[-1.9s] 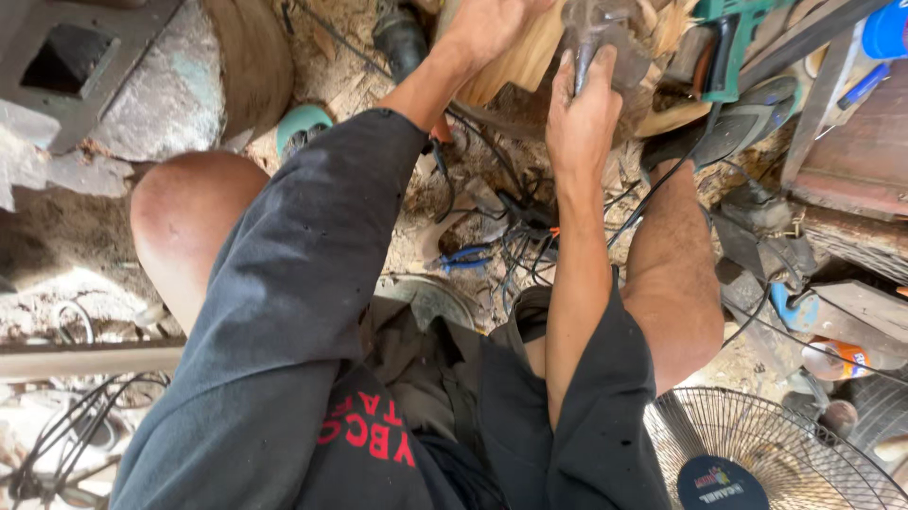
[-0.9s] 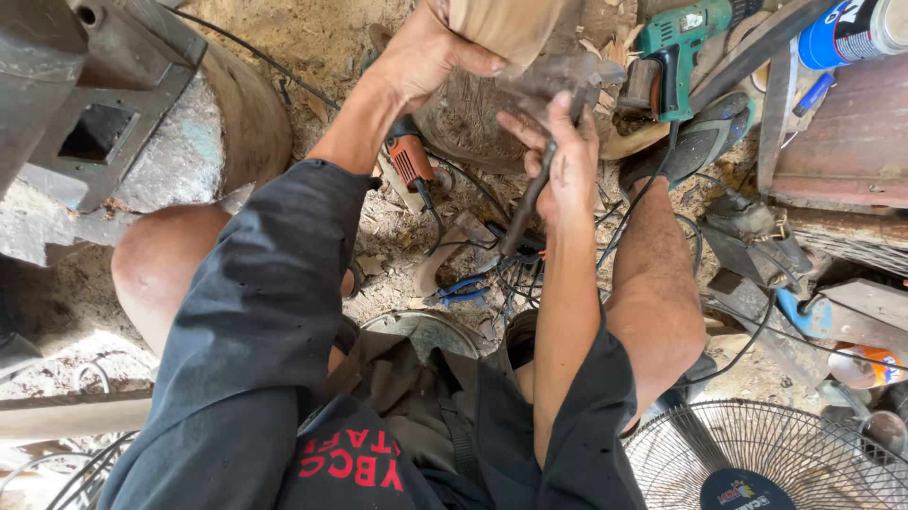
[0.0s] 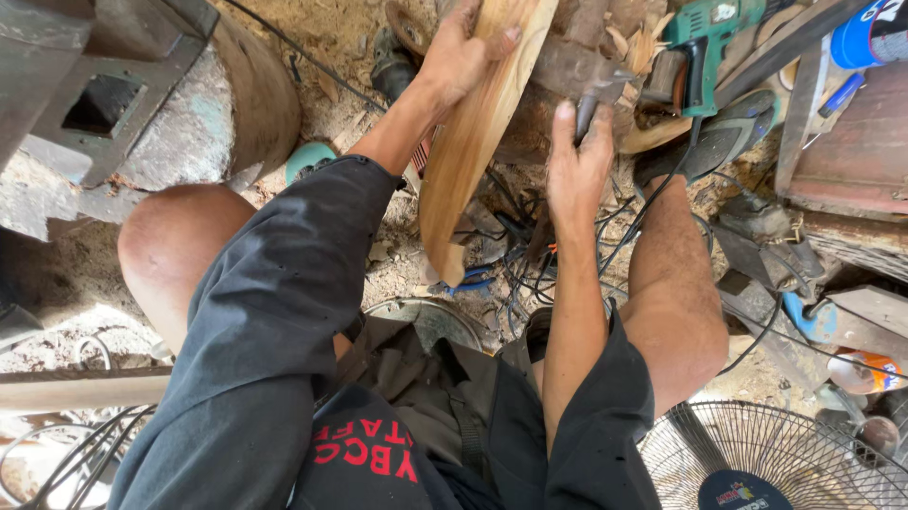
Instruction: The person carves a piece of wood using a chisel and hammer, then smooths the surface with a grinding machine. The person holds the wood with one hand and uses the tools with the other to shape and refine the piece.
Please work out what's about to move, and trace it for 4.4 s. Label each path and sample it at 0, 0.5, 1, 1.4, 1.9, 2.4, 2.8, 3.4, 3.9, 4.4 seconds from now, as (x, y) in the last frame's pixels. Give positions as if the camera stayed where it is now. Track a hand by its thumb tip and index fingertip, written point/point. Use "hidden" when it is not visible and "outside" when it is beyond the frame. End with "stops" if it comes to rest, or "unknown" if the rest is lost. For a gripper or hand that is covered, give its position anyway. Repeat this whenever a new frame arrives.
curved light wooden sheath: (475, 120) (475, 132) (469, 130) (445, 136) (451, 145) (451, 147) (448, 142) (500, 99) (564, 44) (514, 33)
metal hammer with dark handle: (583, 122) (580, 104) (603, 97) (593, 106) (583, 96) (572, 93) (580, 91) (575, 136) (611, 101) (594, 99)
left hand: (516, 26)/outside (527, 36)/(511, 22) (522, 36)/(504, 2) (478, 39)/(484, 45) (508, 46)/(488, 28) (512, 51)/(488, 30) (509, 59)/(487, 33) unknown
right hand: (566, 105)/(571, 112) (567, 84)/(574, 87) (590, 79)/(585, 87) (587, 83)/(570, 99) (574, 73)/(579, 74) (564, 76)/(573, 75) (570, 74)/(585, 74) (620, 72)/(583, 89) (579, 81)/(602, 70) (571, 86)/(588, 76)

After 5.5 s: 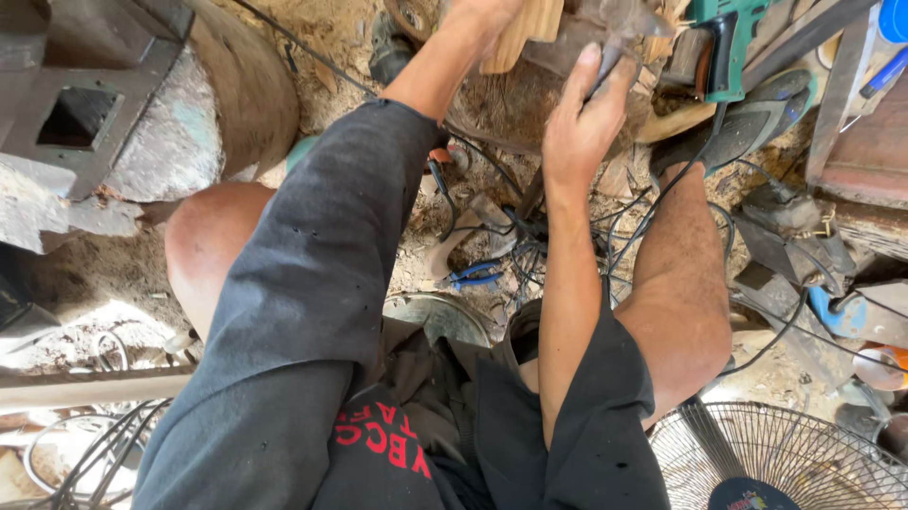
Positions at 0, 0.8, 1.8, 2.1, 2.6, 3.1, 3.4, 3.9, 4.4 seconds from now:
curved light wooden sheath: hidden (544, 15) outside outside (547, 7) (583, 23) (367, 6) (526, 158) (536, 124)
metal hammer with dark handle: (602, 74) (612, 82) (621, 63) (629, 44) (617, 87) (651, 93) (662, 97) (652, 91) (664, 89)
right hand: (590, 51)/(590, 53) (597, 51)/(596, 62) (606, 27)/(610, 27) (603, 32)/(607, 41) (599, 57)/(607, 62) (610, 64)/(654, 49) (630, 60)/(669, 54) (613, 72)/(648, 49) (619, 67)/(663, 54)

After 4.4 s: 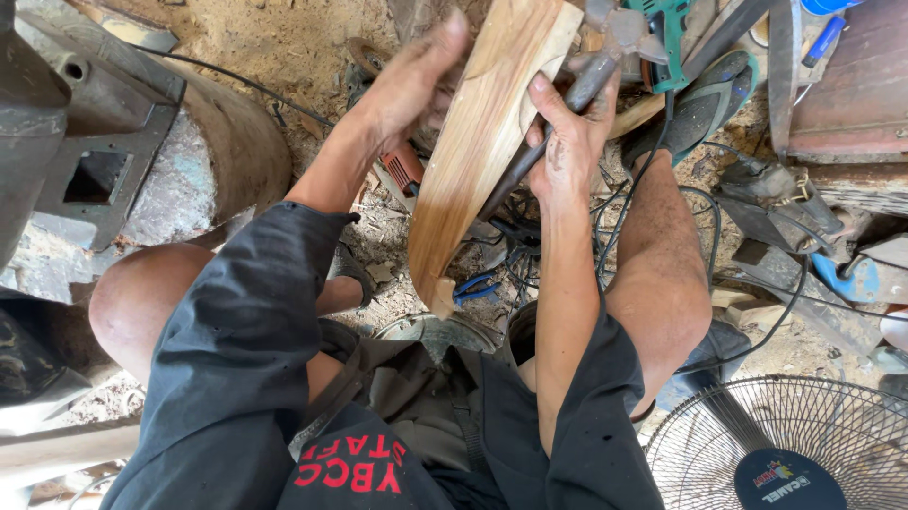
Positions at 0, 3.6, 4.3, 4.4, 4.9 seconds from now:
curved light wooden sheath: (480, 142) (488, 22) (456, 216) (450, 186) (445, 195)
metal hammer with dark handle: (582, 93) (557, 111) (525, 111) (550, 105) (529, 91)
left hand: (465, 50)/(463, 49) (456, 1)/outside (470, 63)/(461, 48) (460, 52)/(463, 56) (469, 54)/(459, 62)
right hand: (538, 81)/(576, 66) (583, 44)/(560, 69) (496, 92)/(515, 92) (526, 95)/(558, 72) (517, 72)/(528, 71)

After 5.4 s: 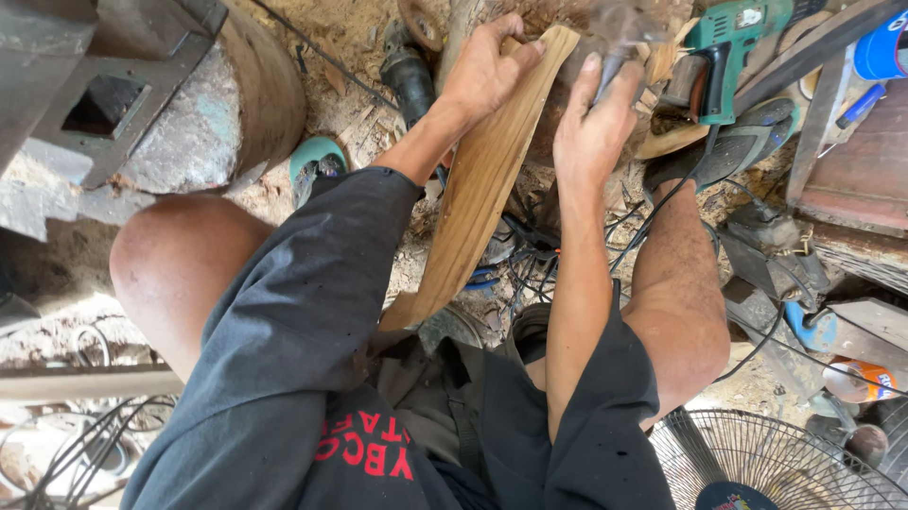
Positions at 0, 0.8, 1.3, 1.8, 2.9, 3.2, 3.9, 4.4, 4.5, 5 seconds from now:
curved light wooden sheath: (478, 184) (483, 186) (482, 189) (485, 193) (496, 187) (493, 178) (489, 177) (501, 174) (502, 175) (508, 180)
metal hammer with dark handle: (604, 79) (596, 91) (595, 87) (591, 93) (581, 114) (595, 111) (616, 83) (627, 87) (616, 85) (616, 70)
left hand: (539, 43)/(519, 45) (537, 48)/(517, 40) (538, 38)/(518, 20) (543, 33)/(532, 29) (555, 47)/(549, 59) (537, 53)/(540, 49) (549, 45)/(539, 37) (548, 40)/(540, 37) (548, 41)/(541, 40) (545, 40)/(535, 43)
right hand: (594, 57)/(604, 62) (584, 65)/(613, 57) (583, 64)/(615, 52) (580, 56)/(600, 52) (552, 103)/(583, 80) (578, 102)/(585, 101) (607, 64)/(619, 59) (624, 54)/(620, 55) (613, 58)/(611, 54) (605, 53)/(619, 46)

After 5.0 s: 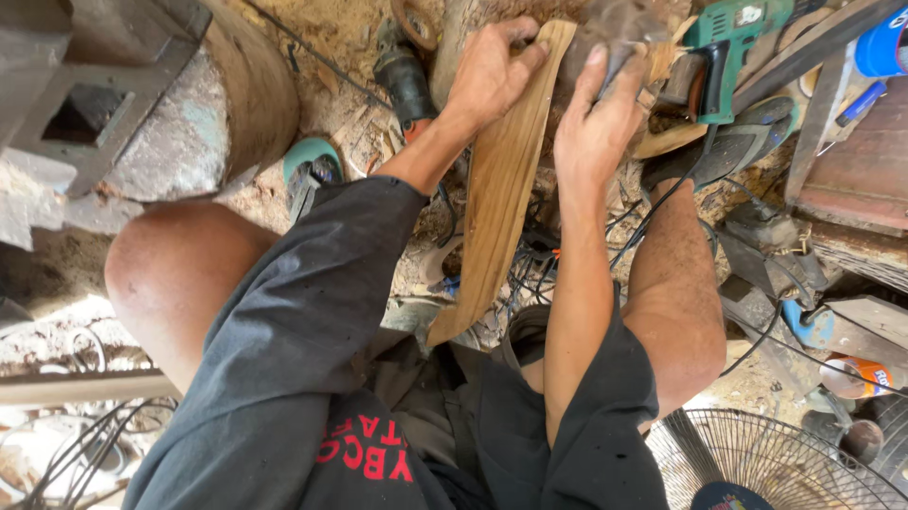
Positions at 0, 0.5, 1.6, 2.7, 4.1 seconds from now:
curved light wooden sheath: (501, 184) (497, 192) (616, 48) (549, 31) (559, 8)
metal hammer with dark handle: (610, 74) (594, 80) (654, 113) (625, 95) (642, 76)
left hand: (538, 42)/(528, 44) (541, 38)/(539, 29) (590, 24)/outside (541, 19)/outside (543, 10)/outside
right hand: (599, 56)/(614, 49) (581, 57)/(593, 56) (618, 97)/(644, 85) (615, 81)/(605, 88) (640, 49)/(622, 60)

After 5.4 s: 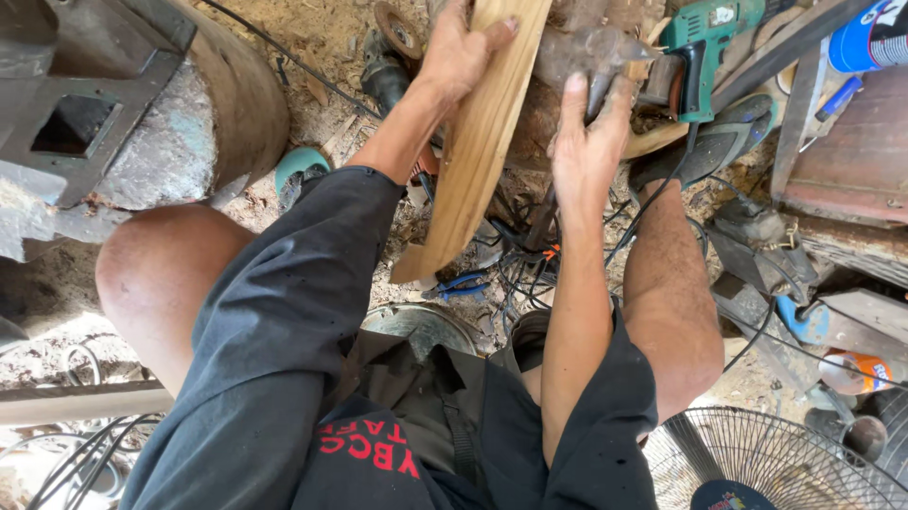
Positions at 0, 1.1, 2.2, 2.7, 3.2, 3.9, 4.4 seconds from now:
curved light wooden sheath: (480, 127) (486, 139) (484, 139) (482, 131) (506, 71) (557, 25) (524, 21)
metal hammer with dark handle: (596, 99) (585, 86) (568, 78) (571, 69) (593, 120) (595, 120) (591, 104)
left hand: (513, 22)/outside (515, 37)/(492, 1) (518, 39)/(502, 4) (519, 32)/outside (553, 47)/outside (558, 25)/outside (533, 8)/outside
right hand: (579, 82)/(591, 79) (572, 64)/(599, 52) (554, 75)/(570, 84) (553, 66)/(570, 72) (646, 62)/(591, 89) (567, 108)/(597, 76) (578, 90)/(592, 86)

